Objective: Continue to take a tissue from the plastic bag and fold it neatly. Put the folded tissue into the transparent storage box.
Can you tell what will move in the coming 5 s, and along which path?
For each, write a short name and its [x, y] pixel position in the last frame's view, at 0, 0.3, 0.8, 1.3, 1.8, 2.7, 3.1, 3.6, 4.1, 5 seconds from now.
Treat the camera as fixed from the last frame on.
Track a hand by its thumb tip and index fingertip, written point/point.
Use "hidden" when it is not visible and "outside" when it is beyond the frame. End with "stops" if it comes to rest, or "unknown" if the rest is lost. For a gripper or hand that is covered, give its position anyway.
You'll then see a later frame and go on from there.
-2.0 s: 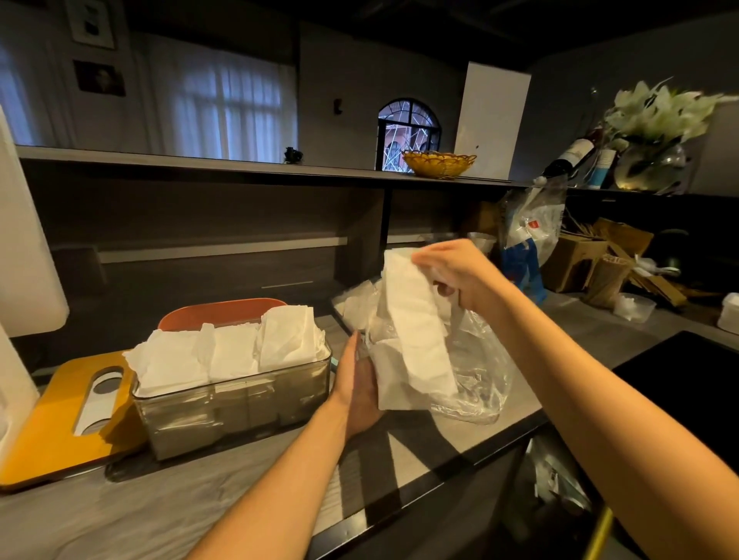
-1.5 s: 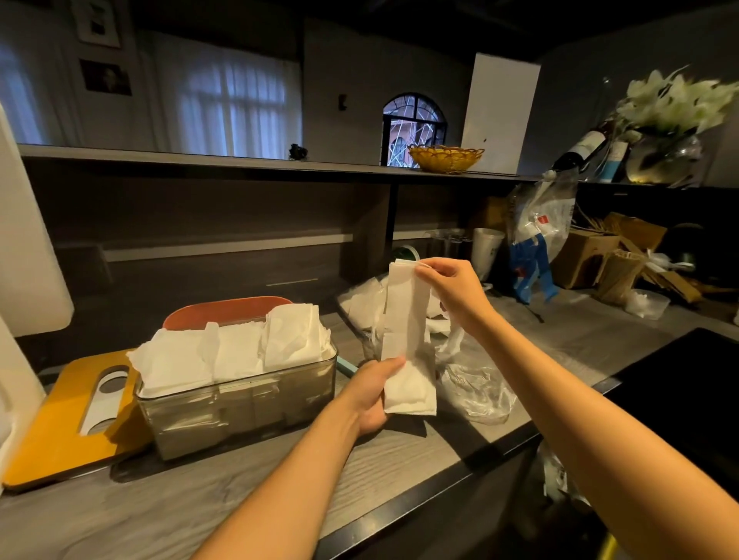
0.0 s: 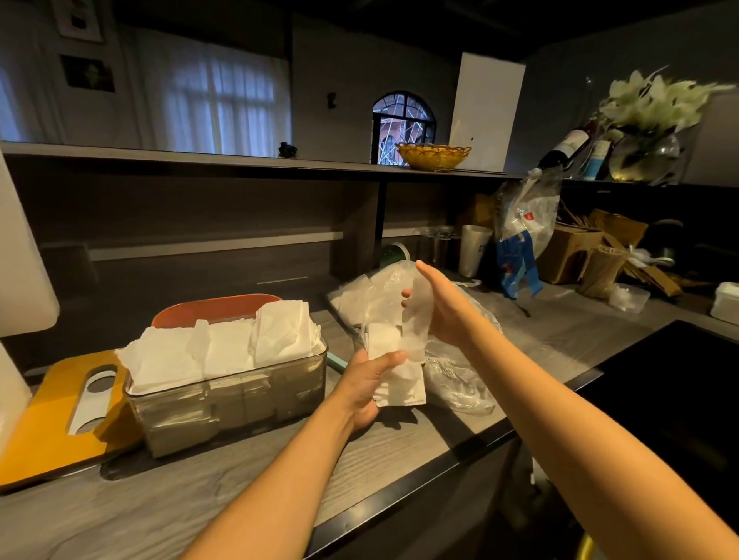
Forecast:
white folded tissues: [400, 352] [393, 355] [409, 330] [404, 353] [389, 356] [402, 378] [315, 411] [247, 449] [241, 461] [204, 336]
left hand: [410, 357]/[404, 343] [402, 358]/[391, 337] [363, 328]/[389, 332] [415, 372]/[405, 351] [365, 333]/[397, 335] [406, 365]/[405, 328] [306, 414]/[301, 388] [225, 419]/[217, 402] [202, 412]/[204, 415] [178, 323]/[190, 326]
right hand: [414, 262]/[402, 279] [411, 295]/[414, 302] [409, 259]/[401, 257] [403, 290]/[406, 298] [394, 332]/[389, 323] [395, 338]/[392, 320] [342, 381]/[339, 358] [256, 412]/[270, 392] [262, 399]/[251, 404] [235, 319]/[223, 306]

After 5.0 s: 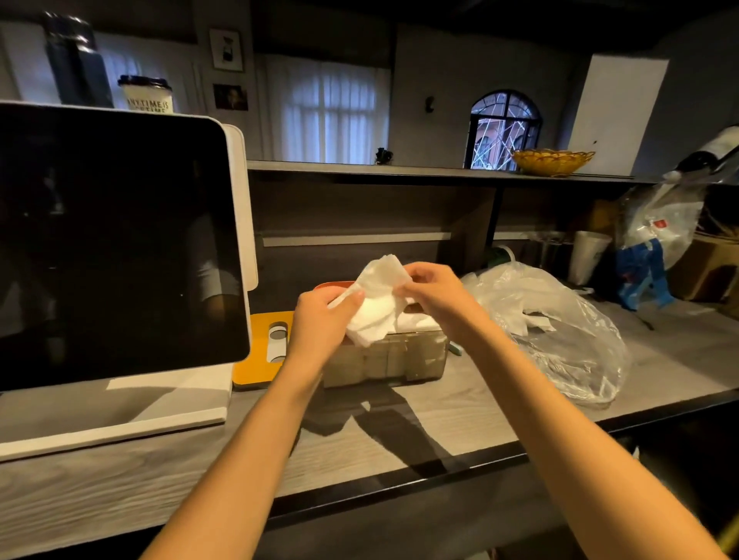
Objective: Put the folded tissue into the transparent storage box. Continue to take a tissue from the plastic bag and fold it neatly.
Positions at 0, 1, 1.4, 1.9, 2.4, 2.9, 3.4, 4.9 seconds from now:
white folded tissues: [375, 300] [384, 315] [402, 318] [442, 313] hidden hidden hidden hidden
clear plastic bag: [548, 329] [548, 329] [548, 329] [548, 329] [548, 329] [548, 328] [563, 351] [559, 328]
left hand: [359, 289]/[362, 293] [376, 310]/[374, 309] [388, 318]/[392, 311] [436, 271]/[438, 284] [525, 307]/[508, 293] [499, 282]/[488, 287] [501, 280]/[482, 280] [497, 239]/[510, 244]
right hand: [392, 291]/[387, 280] [398, 309]/[392, 304] [416, 309]/[408, 311] [482, 278]/[459, 272] [569, 284]/[552, 288] [580, 265]/[570, 270] [590, 280]/[596, 291] [633, 257]/[627, 256]

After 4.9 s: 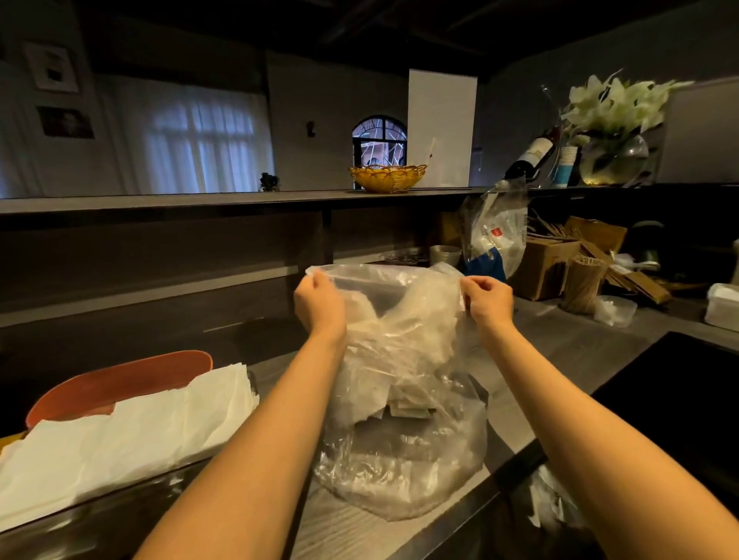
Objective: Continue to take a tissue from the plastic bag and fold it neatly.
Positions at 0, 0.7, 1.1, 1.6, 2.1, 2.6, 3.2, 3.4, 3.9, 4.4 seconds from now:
white folded tissues: hidden hidden hidden hidden hidden [363, 372] [352, 396] [349, 394] [359, 402] [358, 407]
clear plastic bag: [398, 381] [396, 396] [381, 404] [381, 404] [374, 377] [383, 380] [401, 371] stops
left hand: [316, 278]/[334, 281] [339, 323]/[351, 337] [343, 330]/[365, 343] [334, 385]/[343, 380] [299, 370]/[315, 359] [306, 370]/[327, 365] [346, 386]/[349, 380] [346, 398]/[343, 381] [336, 383]/[353, 382] [323, 385]/[355, 385]
right hand: [466, 277]/[461, 277] [415, 327]/[413, 333] [408, 292]/[392, 321] [399, 324]/[388, 334] [336, 368]/[361, 362] [353, 369]/[360, 365] [354, 377]/[348, 372] [367, 374]/[374, 359] [359, 387]/[364, 369] [394, 362]/[391, 361]

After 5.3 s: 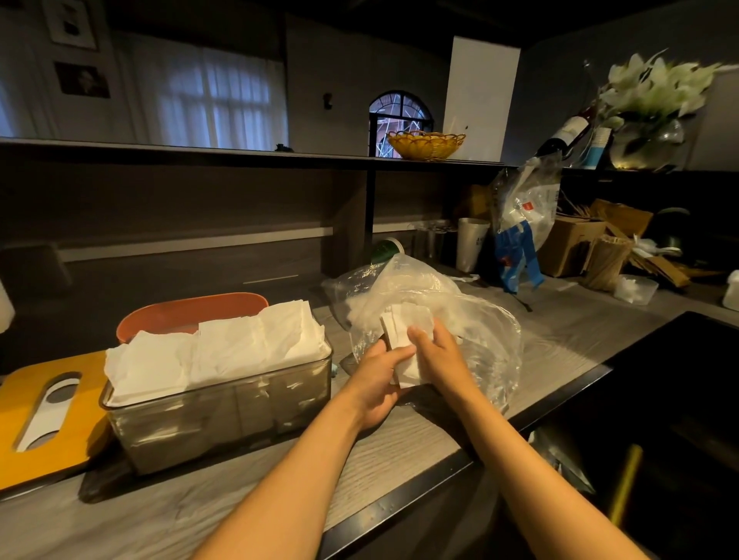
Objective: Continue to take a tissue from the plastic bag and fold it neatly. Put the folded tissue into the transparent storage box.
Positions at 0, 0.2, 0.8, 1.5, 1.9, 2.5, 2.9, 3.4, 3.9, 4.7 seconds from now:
white folded tissues: [406, 338] [413, 345] [377, 395] [128, 529] [113, 542] outside [134, 542] [118, 348] [168, 350] [198, 348]
left hand: [412, 350]/[417, 334] [411, 353]/[416, 330] [369, 407]/[355, 373] [99, 480]/[84, 464] [63, 481]/[76, 470] [80, 475]/[109, 469] [158, 513]/[164, 471] [95, 339]/[102, 320] [135, 355]/[123, 334] [200, 353]/[222, 321]
right hand: [410, 327]/[406, 316] [410, 329]/[408, 322] [385, 371]/[391, 343] [162, 455]/[189, 427] [162, 457]/[172, 436] [167, 447]/[153, 477] [208, 396]/[187, 481] [168, 324]/[160, 294] [163, 321]/[164, 310] [229, 343]/[240, 333]

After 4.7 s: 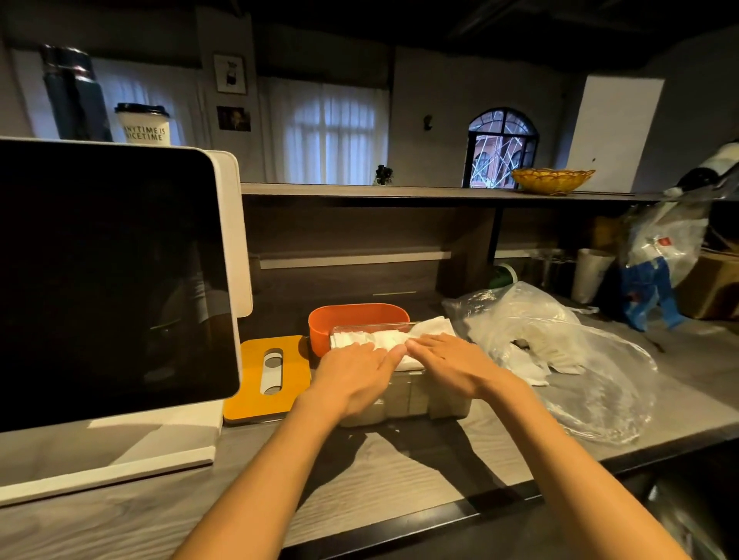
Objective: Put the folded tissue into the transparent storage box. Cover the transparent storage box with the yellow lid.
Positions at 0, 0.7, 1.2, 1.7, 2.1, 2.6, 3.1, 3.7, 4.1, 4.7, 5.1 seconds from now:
white folded tissues: [387, 343] [370, 354] [370, 354] [370, 354] hidden hidden hidden hidden hidden hidden hidden
yellow slotted lid: [269, 375] [269, 375] [271, 369] [288, 385] [371, 373] [420, 329] [421, 322] [414, 343] [412, 345] [411, 349] [421, 350]
left hand: [389, 347]/[397, 325] [313, 324]/[351, 329] [267, 381]/[258, 381] [254, 409]/[269, 401] [326, 373]/[286, 345] [359, 300]/[342, 285] [375, 315]/[352, 315] [373, 334]/[348, 324] [385, 326]/[362, 310] [391, 332]/[367, 317] [372, 334]/[364, 324]
right hand: [406, 342]/[403, 336] [404, 320]/[364, 334] [305, 371]/[296, 381] [299, 405]/[303, 385] [424, 336]/[418, 352] [483, 308]/[506, 285] [457, 306]/[468, 311] [450, 329]/[460, 324] [438, 329]/[448, 325] [429, 335]/[429, 314] [456, 320]/[467, 304]

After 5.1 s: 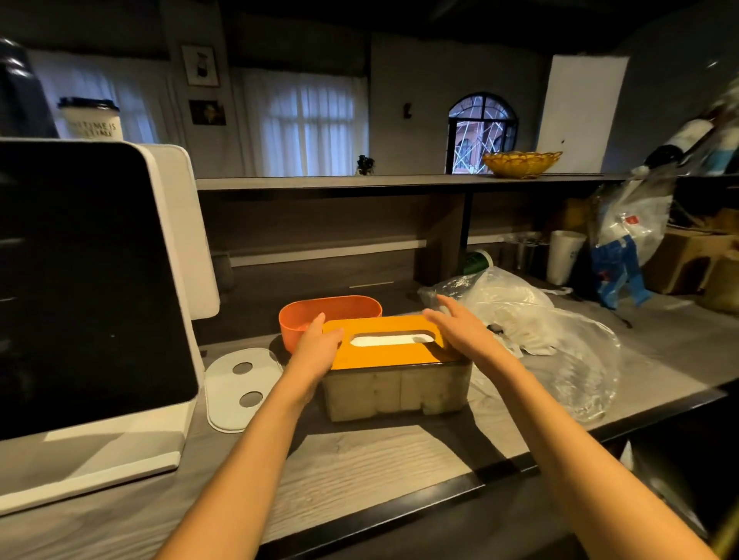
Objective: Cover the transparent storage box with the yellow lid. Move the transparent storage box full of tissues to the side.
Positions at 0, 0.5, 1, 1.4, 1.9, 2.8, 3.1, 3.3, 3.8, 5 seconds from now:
transparent storage box: [396, 387] [395, 386] [385, 408] [372, 433] [361, 432] [306, 363] [317, 344] [312, 343] [302, 344] [302, 344]
yellow slotted lid: [391, 341] [394, 341] [382, 357] [353, 363] [344, 363] [298, 308] [309, 300] [306, 299] [302, 303] [302, 303]
orange oval container: [323, 314] [323, 314] [323, 314] [323, 314] [323, 314] [323, 314] [323, 314] [323, 314] [323, 314] [419, 290]
left hand: [339, 327]/[332, 317] [335, 338]/[349, 334] [330, 355]/[301, 355] [348, 372]/[292, 353] [343, 383]/[305, 357] [274, 318]/[256, 306] [289, 305]/[275, 301] [285, 307]/[275, 301] [347, 276]/[349, 269] [380, 288]/[362, 283]
right hand: [423, 308]/[436, 292] [443, 340]/[435, 326] [432, 339]/[450, 321] [384, 354]/[413, 326] [359, 388]/[376, 340] [302, 324]/[330, 291] [313, 310]/[338, 283] [305, 310]/[333, 285] [393, 276]/[398, 276] [472, 284]/[460, 280]

